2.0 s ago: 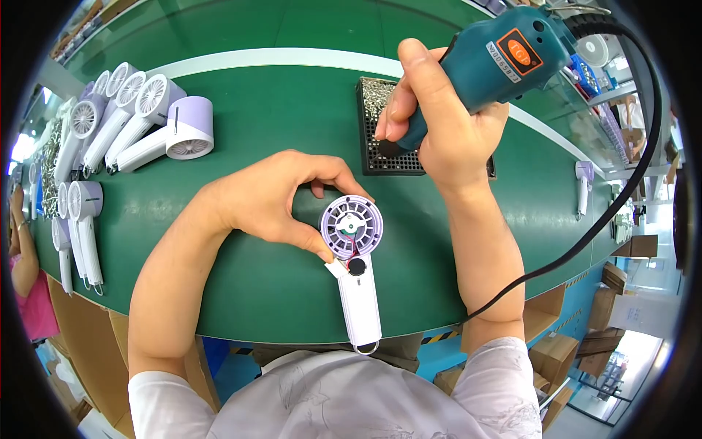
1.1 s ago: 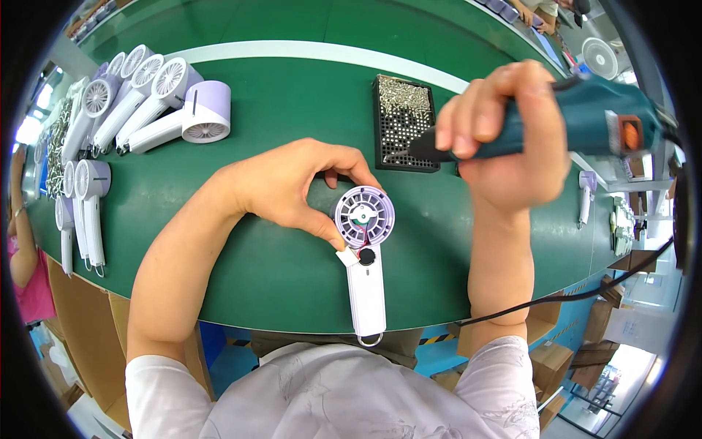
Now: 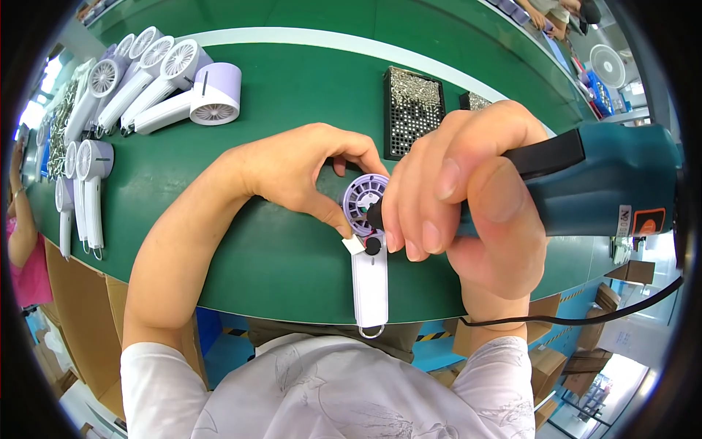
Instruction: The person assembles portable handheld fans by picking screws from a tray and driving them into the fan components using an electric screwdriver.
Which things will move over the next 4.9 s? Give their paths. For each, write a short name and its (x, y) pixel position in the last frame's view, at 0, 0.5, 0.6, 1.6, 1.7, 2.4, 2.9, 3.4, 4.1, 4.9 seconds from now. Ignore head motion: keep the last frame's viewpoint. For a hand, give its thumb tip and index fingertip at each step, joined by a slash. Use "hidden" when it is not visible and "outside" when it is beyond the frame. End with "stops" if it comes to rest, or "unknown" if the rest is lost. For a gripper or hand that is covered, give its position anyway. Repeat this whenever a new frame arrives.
teal electric screwdriver: (548, 189) (502, 192) (481, 195) (594, 184) (594, 178) (588, 165) (582, 161) (578, 161) (576, 155) (581, 236)
white and lilac handheld fan: (370, 249) (369, 257) (368, 257) (379, 258) (378, 256) (374, 256) (372, 257) (372, 257) (371, 255) (383, 256)
left hand: (341, 234)/(375, 184) (354, 232)/(378, 186) (351, 230)/(370, 188) (350, 248)/(386, 195) (348, 249)/(384, 194) (343, 252)/(381, 193) (337, 256)/(380, 195) (339, 254)/(380, 195) (340, 246)/(380, 190) (352, 245)/(393, 191)
right hand: (488, 183)/(445, 190) (345, 190)/(368, 198) (340, 197)/(356, 212) (616, 163)/(596, 148) (614, 158)/(595, 144) (582, 132)/(567, 125) (573, 126)/(561, 127) (567, 130)/(552, 132) (565, 117)/(554, 123) (631, 228)/(580, 191)

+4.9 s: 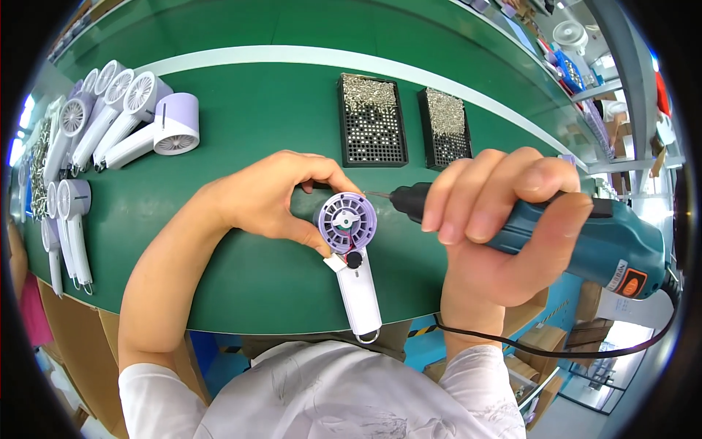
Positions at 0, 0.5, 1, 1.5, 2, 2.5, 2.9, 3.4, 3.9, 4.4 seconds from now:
teal electric screwdriver: (537, 230) (508, 222) (475, 182) (460, 146) (518, 105) (482, 96) (483, 97) (472, 115) (479, 105) (529, 178)
white and lilac handheld fan: (353, 262) (355, 262) (356, 262) (355, 262) (354, 262) (354, 264) (355, 264) (357, 266) (355, 262) (349, 246)
left hand: (322, 255)/(356, 198) (325, 255)/(357, 197) (329, 251)/(350, 197) (329, 253)/(349, 198) (323, 253)/(354, 200) (324, 257)/(355, 202) (326, 256)/(355, 202) (334, 257)/(365, 199) (331, 251)/(359, 194) (313, 240)/(339, 184)
right hand: (598, 214)/(529, 186) (559, 195)/(476, 172) (374, 149)/(374, 150) (357, 135)/(367, 150) (483, 68)/(461, 68) (425, 72)/(417, 79) (428, 76)/(418, 81) (417, 97)/(424, 102) (433, 76)/(431, 86) (581, 140)/(517, 146)

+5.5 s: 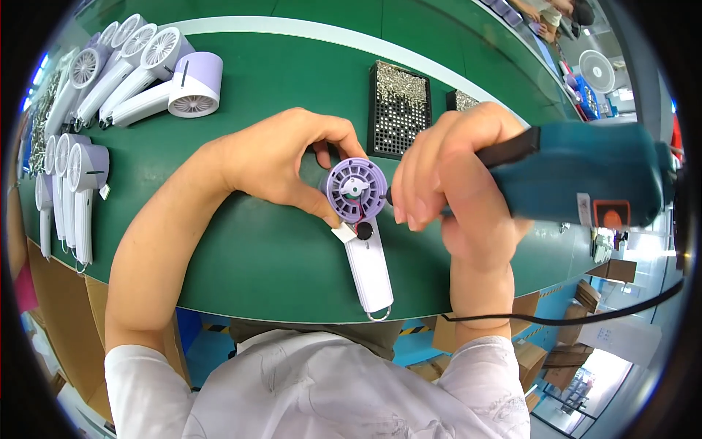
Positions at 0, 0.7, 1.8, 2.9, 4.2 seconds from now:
teal electric screwdriver: (537, 178) (578, 263) (493, 280) (584, 217) (356, 306)
white and lilac handheld fan: (363, 233) (367, 202) (477, 237) (563, 193) (566, 199)
white and lilac handheld fan: (84, 198) (84, 198) (84, 198) (84, 198) (270, 116)
left hand: (330, 220)/(356, 168) (329, 194)/(359, 145) (361, 165)/(367, 146) (320, 235)/(311, 236) (330, 177)/(294, 140)
right hand: (424, 146)/(440, 175) (672, 269)/(648, 164) (475, 290)/(494, 277) (580, 204)/(579, 198) (337, 272)/(383, 239)

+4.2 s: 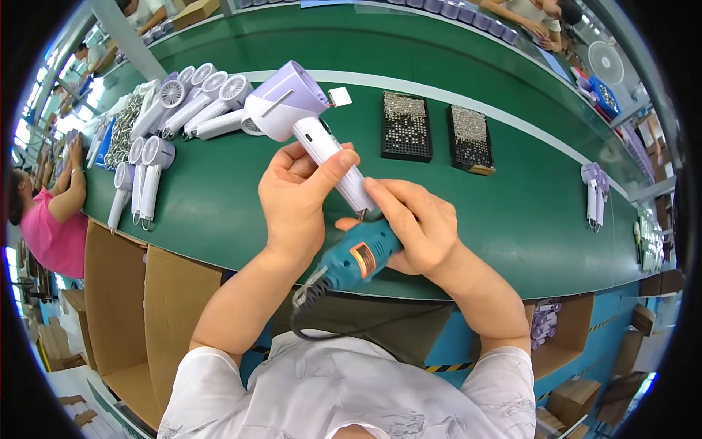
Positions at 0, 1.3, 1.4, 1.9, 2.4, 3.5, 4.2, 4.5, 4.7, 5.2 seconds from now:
teal electric screwdriver: (362, 250) (534, 141) (527, 101) (471, 85) (465, 86) (457, 86) (404, 110) (397, 115) (396, 125) (404, 142)
white and lilac handheld fan: (313, 137) (352, 124) (361, 130) (360, 142) (362, 142) (366, 139) (366, 139) (367, 139) (369, 138) (374, 131)
left hand: (340, 152)/(322, 139) (363, 138)/(358, 151) (367, 143)/(362, 155) (364, 151)/(357, 160) (365, 150)/(358, 160) (368, 152)/(358, 162) (367, 147)/(360, 162) (368, 148)/(360, 161) (369, 148)/(361, 162) (376, 149)/(364, 160)
right hand: (352, 228)/(373, 185) (508, 112)/(496, 107) (513, 68)/(492, 78) (454, 58)/(440, 67) (446, 59)/(437, 71) (435, 65)/(427, 72) (412, 94)/(379, 105) (387, 106)/(373, 114) (372, 121)/(372, 127) (370, 135)/(379, 135)

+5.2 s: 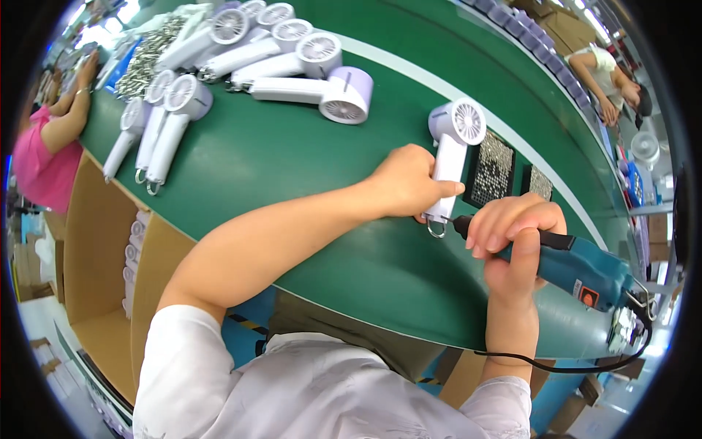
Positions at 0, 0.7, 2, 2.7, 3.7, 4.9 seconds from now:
teal electric screwdriver: (548, 260) (526, 184) (475, 176) (574, 183) (576, 192) (575, 189)
white and lilac handheld fan: (452, 159) (391, 206) (412, 251) (426, 260) (438, 263) (441, 263)
left hand: (461, 192)/(439, 192) (373, 241)/(352, 229) (417, 237)/(426, 189) (419, 254)/(449, 208) (432, 258)/(462, 208) (432, 255)/(460, 229)
right hand: (524, 236)/(519, 228) (498, 197)/(498, 193) (449, 206)/(461, 210) (542, 175)/(537, 183) (576, 159)/(557, 155) (567, 155)/(554, 156)

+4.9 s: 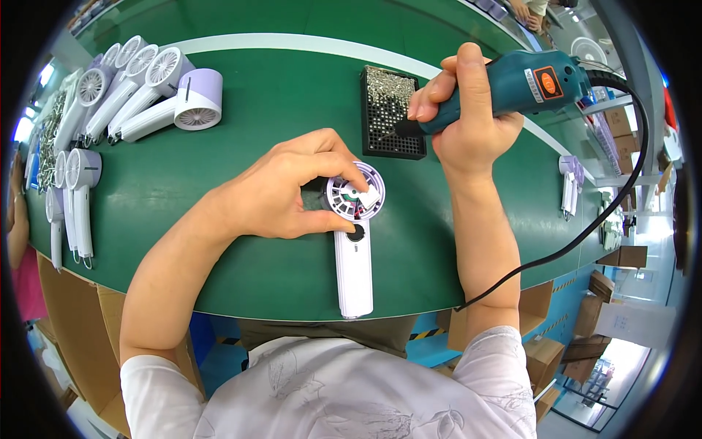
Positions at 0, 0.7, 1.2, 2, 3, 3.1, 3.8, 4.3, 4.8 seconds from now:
teal electric screwdriver: (494, 91) (524, 170) (502, 162) (414, 137) (535, 95) (553, 104) (559, 152) stops
left hand: (342, 228)/(362, 189) (343, 224)/(360, 186) (345, 222)/(361, 182) (346, 220)/(371, 157) (342, 229)/(359, 185) (342, 228)/(353, 188) (345, 232)/(343, 191) stops
right hand: (465, 52)/(449, 60) (570, 146)/(462, 128) (479, 143)/(401, 133) (309, 163)/(323, 160) (513, 57)/(496, 62) (541, 68)/(525, 71) (561, 122)/(544, 121) (554, 117)/(538, 119) (552, 116)/(536, 120)

